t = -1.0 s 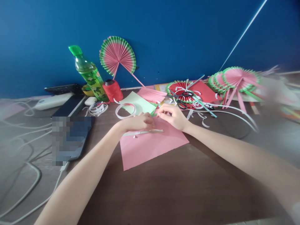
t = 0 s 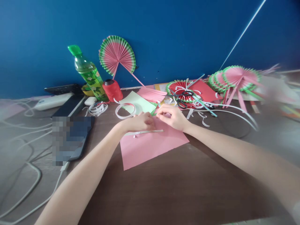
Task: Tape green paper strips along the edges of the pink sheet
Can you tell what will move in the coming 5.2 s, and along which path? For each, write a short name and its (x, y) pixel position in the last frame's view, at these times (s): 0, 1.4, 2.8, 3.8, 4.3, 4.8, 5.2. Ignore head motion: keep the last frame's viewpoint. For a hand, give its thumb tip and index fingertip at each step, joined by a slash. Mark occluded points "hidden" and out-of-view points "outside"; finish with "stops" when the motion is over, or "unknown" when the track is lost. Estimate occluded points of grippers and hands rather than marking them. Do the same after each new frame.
light green paper strip: (143, 132) (143, 132) (143, 132) (155, 119) (156, 113) (157, 113) (156, 111)
left hand: (156, 128)/(151, 131) (161, 130)/(148, 132) (161, 130)/(152, 129) (154, 118)/(152, 122) (152, 115)/(151, 119) (154, 117)/(153, 120) (153, 114)/(153, 116)
right hand: (158, 116)/(160, 120) (158, 116)/(160, 121) (159, 116)/(161, 121) (159, 109)/(159, 118) (160, 106)/(162, 113) (162, 104)/(166, 111) (162, 108)/(160, 109)

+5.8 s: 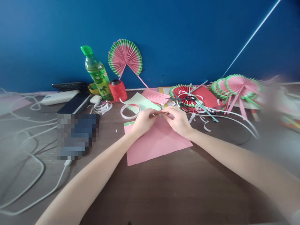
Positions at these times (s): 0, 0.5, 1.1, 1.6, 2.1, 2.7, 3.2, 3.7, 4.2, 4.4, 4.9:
light green paper strip: (157, 114) (139, 143) (140, 143) (140, 143) (141, 143) (144, 136) (144, 136) (144, 136) (158, 110) (159, 123) (160, 110)
white tape backing piece: hidden hidden hidden hidden hidden (171, 101) (185, 93) (182, 94) hidden hidden hidden
left hand: (157, 116)/(161, 115) (158, 116)/(163, 116) (157, 117)/(162, 117) (157, 117)/(163, 117) (157, 117)/(162, 116) (154, 114)/(156, 115) (152, 112)/(157, 109) (153, 112)/(158, 103) (160, 114)/(162, 104) (162, 116)/(163, 110) (160, 114)/(161, 115)
right hand: (163, 114)/(160, 115) (163, 114)/(159, 115) (163, 115)/(160, 117) (163, 115)/(160, 118) (164, 114)/(161, 117) (178, 99)/(177, 101) (186, 92)/(187, 94) (180, 98)/(178, 96) (161, 110)/(160, 115) (168, 103)/(165, 106) (175, 97)/(175, 105)

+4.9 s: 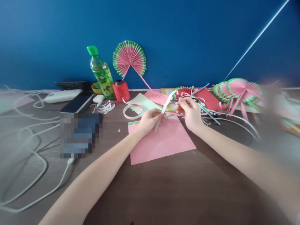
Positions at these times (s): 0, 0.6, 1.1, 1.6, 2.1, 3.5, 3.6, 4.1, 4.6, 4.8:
right hand: (179, 99)/(178, 106) (169, 112)/(163, 111) (168, 114)/(163, 114) (168, 115)/(164, 115) (178, 103)/(176, 105) (164, 113)/(164, 120) (166, 112)/(167, 122) (166, 112)/(166, 116) (166, 114)/(167, 117) (166, 114)/(168, 119)

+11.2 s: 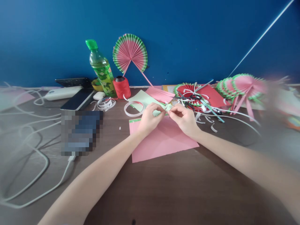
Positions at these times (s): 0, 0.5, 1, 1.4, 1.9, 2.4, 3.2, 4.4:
light green paper strip: (168, 108) (168, 108) (170, 105) (172, 104) (167, 107) (167, 108) (167, 108) (164, 114)
white tape backing piece: hidden hidden (161, 109) (138, 94) (144, 94) hidden hidden hidden
left hand: (163, 113)/(164, 115) (163, 113)/(163, 115) (156, 111)/(156, 111) (135, 95)/(133, 95) (139, 100)/(143, 96) (152, 103)/(154, 104) (162, 114)/(164, 112) (156, 122)/(156, 124)
right hand: (168, 112)/(170, 117) (169, 112)/(171, 116) (172, 107)/(174, 110) (174, 105)/(175, 108) (168, 111)/(168, 113) (168, 110)/(167, 113) (166, 113)/(166, 115) (173, 105)/(172, 97)

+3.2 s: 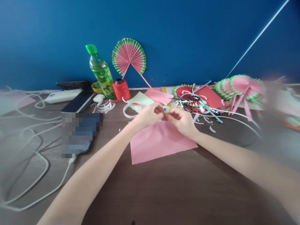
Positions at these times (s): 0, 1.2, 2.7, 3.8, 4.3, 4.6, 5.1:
light green paper strip: (165, 110) (163, 116) (155, 116) (157, 114) (157, 110) (158, 113) (159, 120)
left hand: (160, 115)/(162, 114) (155, 124)/(155, 126) (140, 124)/(139, 122) (139, 125)/(142, 119) (140, 115)/(142, 113) (137, 121)/(139, 120) (138, 124)/(142, 123)
right hand: (165, 115)/(165, 117) (171, 107)/(170, 99) (169, 109)/(166, 110) (172, 110)/(169, 112) (173, 106)/(171, 106) (173, 107)/(174, 105) (175, 116)/(178, 114)

